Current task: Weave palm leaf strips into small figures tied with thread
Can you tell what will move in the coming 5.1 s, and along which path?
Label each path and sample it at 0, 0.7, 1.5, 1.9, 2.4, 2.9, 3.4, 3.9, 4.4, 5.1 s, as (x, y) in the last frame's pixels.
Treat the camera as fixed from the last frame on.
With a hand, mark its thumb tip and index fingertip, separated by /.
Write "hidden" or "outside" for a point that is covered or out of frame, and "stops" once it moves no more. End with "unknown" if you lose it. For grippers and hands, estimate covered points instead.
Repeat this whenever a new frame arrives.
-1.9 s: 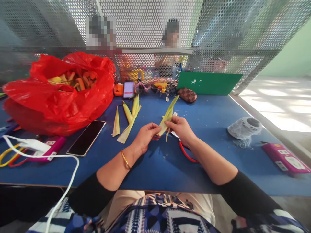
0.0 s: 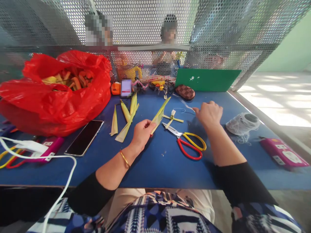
wide green palm leaf strip: (159, 115) (158, 115) (161, 134) (153, 139) (146, 131) (145, 139) stops
thin palm leaf sliver: hidden hidden hidden hidden (200, 150) (176, 115) (171, 108) (167, 98) stops
piece of white thread: (187, 107) (183, 110) (187, 112) (187, 112) (187, 112) (187, 112) (177, 102) (181, 99) stops
left hand: (157, 123)/(154, 128) (158, 123)/(154, 126) (156, 119)/(153, 122) (154, 120)/(153, 126) (143, 117)/(144, 122) (151, 119)/(151, 125) (155, 121)/(154, 127) (156, 121)/(155, 127) (156, 120)/(154, 126) (158, 123)/(157, 126)
right hand: (190, 106)/(198, 109) (190, 100)/(191, 107) (162, 125)/(162, 129) (159, 125)/(158, 127) (207, 128)/(205, 130) unknown

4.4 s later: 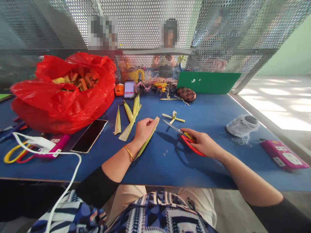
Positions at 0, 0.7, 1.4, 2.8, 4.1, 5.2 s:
wide green palm leaf strip: (148, 138) (150, 138) (146, 138) (148, 135) (165, 124) (170, 127)
red and yellow scissors: (186, 137) (183, 137) (184, 137) (197, 121) stops
left hand: (158, 120)/(156, 125) (160, 123)/(159, 126) (163, 126)/(160, 130) (155, 117)/(153, 122) (161, 124)/(156, 122) (171, 139)/(174, 130)
right hand: (186, 143)/(179, 131) (176, 142)/(173, 139) (176, 142)/(174, 140) (159, 116)/(159, 117) (173, 122)/(172, 126) (177, 115)/(176, 116)

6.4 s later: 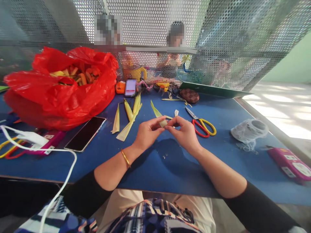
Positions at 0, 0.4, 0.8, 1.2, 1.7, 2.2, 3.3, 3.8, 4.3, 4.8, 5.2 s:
wide green palm leaf strip: (161, 120) (161, 120) (160, 124) (160, 121) (162, 121) (160, 124) (160, 121) (160, 123) (160, 120) (167, 124) (167, 118)
left hand: (167, 130)/(167, 117) (165, 129)/(165, 120) (163, 129)/(163, 121) (165, 129)/(163, 119) (167, 129)/(165, 119) (164, 127)/(162, 121) (166, 128)/(162, 118) (164, 126)/(161, 119) (165, 127)/(162, 118) (166, 126)/(162, 126) (168, 126)/(165, 126)
right hand: (166, 126)/(169, 128) (166, 126)/(167, 129) (165, 127)/(161, 131) (166, 126)/(165, 129) (166, 126)/(169, 122) (164, 126)/(164, 129) (166, 127)/(167, 128) (165, 125)/(165, 129) (165, 127)/(166, 128) (165, 126)/(165, 128) (167, 126)/(168, 126)

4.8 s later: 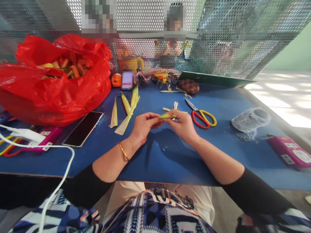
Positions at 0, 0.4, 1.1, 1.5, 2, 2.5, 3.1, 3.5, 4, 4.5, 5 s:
wide green palm leaf strip: (166, 116) (165, 110) (163, 109) (159, 109) (163, 110) (160, 110) (163, 109) (160, 109) (160, 110) (162, 110) (161, 112)

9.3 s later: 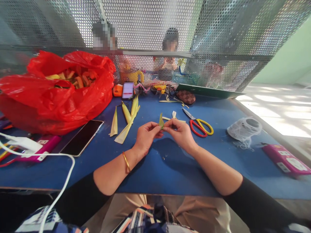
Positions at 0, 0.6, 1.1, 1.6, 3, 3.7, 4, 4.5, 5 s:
wide green palm leaf strip: (161, 122) (160, 123) (163, 123) (163, 123) (152, 114) (154, 117) (154, 119) (145, 112) (145, 114)
red and yellow scissors: (198, 125) (198, 125) (198, 125) (198, 125) (176, 130) (177, 130) (177, 128) (168, 130) (166, 132)
left hand: (165, 126)/(161, 128) (164, 126)/(161, 128) (166, 125)/(163, 129) (164, 126)/(160, 127) (152, 117)/(150, 118) (155, 119)/(152, 120) (153, 117)/(150, 119) (143, 114)/(141, 115) (145, 116)/(145, 115)
right hand: (163, 127)/(165, 130) (163, 128)/(164, 130) (163, 127)/(164, 127) (162, 127)/(164, 128) (168, 138)/(166, 126) (169, 136)/(166, 127) (168, 133)/(168, 125) (160, 135)/(163, 124) (158, 134)/(161, 124)

